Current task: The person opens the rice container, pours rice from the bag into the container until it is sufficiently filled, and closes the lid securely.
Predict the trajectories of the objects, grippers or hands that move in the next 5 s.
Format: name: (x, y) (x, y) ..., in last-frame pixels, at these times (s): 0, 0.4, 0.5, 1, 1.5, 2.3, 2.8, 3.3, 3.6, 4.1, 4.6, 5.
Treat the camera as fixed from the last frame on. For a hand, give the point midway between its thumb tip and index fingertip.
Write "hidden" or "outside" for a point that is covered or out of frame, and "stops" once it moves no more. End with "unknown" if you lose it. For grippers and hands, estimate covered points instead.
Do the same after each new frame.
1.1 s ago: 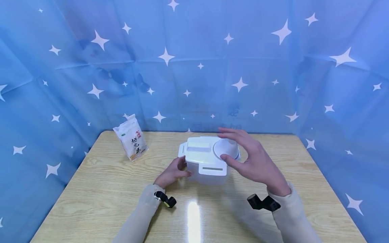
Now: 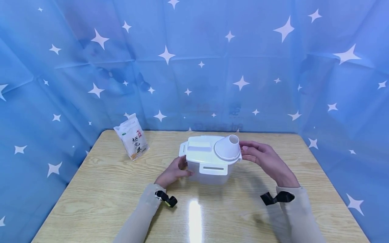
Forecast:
right hand: (246, 146) (243, 149) (243, 150) (244, 150) (243, 152) (245, 151) (244, 147) (239, 147) (237, 149) (231, 148) (218, 147) (213, 145)

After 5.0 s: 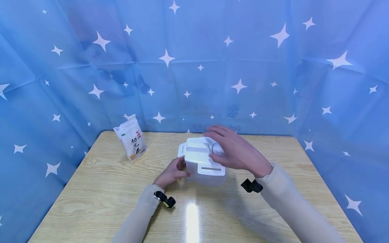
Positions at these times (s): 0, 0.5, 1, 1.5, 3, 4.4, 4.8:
white container lid with spout cup: (208, 153) (208, 153) (208, 154) (208, 153) (238, 144) (269, 161) (266, 169)
right hand: (211, 146) (206, 146) (207, 147) (207, 147) (241, 137) (270, 153) (265, 163)

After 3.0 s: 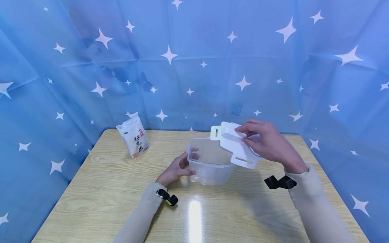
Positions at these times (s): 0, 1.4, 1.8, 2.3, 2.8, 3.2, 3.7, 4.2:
white container lid with spout cup: (242, 144) (274, 161) (270, 169) (268, 171) stops
right hand: (245, 136) (274, 153) (269, 162) (267, 165) (265, 167) (263, 166) (254, 156) (243, 153)

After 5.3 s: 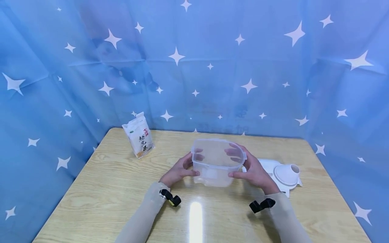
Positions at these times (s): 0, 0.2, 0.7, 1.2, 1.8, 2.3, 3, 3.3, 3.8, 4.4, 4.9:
white rice bag: (139, 136) (139, 136) (139, 136) (139, 136) (139, 136) (139, 136) (138, 134) (139, 135) (140, 136) (143, 143) (147, 146)
left hand: (206, 162) (205, 162) (194, 149) (177, 134) (135, 124) (137, 133) (145, 137) (146, 137) (147, 139) (151, 144) (154, 147)

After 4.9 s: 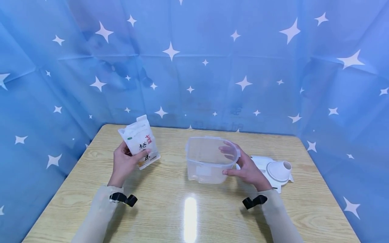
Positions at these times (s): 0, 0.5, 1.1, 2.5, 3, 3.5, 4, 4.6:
white rice bag: (140, 143) (146, 143) (156, 144) (194, 149) (208, 152) (220, 153) (232, 155) (249, 159)
left hand: (148, 145) (154, 147) (165, 149) (203, 154) (217, 155) (229, 155) (241, 155) (257, 158)
right hand: (229, 156) (229, 156) (229, 156) (242, 149) (243, 149) (244, 153) (246, 154) (259, 156)

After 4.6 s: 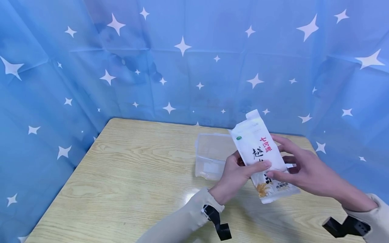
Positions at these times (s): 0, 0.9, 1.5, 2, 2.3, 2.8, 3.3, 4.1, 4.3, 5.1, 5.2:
white rice bag: (261, 159) (274, 162) (275, 162) (274, 161) (273, 160) (271, 159) (270, 159) (268, 158) stops
left hand: (270, 157) (280, 162) (281, 163) (281, 161) (281, 159) (279, 159) (279, 158) (277, 155) stops
right hand: (272, 155) (285, 157) (284, 157) (281, 157) (280, 157) (280, 157) (278, 156) (276, 154) stops

